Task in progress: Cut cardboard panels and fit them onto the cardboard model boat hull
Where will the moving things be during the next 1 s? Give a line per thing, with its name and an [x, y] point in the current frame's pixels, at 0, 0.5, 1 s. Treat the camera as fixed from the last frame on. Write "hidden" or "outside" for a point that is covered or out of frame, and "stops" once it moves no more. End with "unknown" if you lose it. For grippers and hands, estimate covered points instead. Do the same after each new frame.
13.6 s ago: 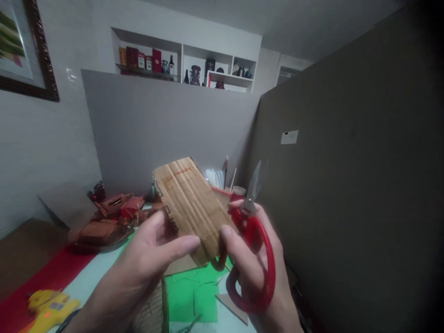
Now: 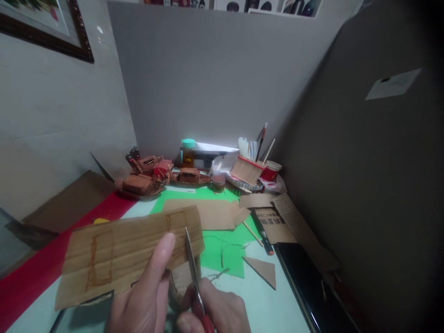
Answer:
brown cardboard panel: hidden [131, 250] [129, 238]

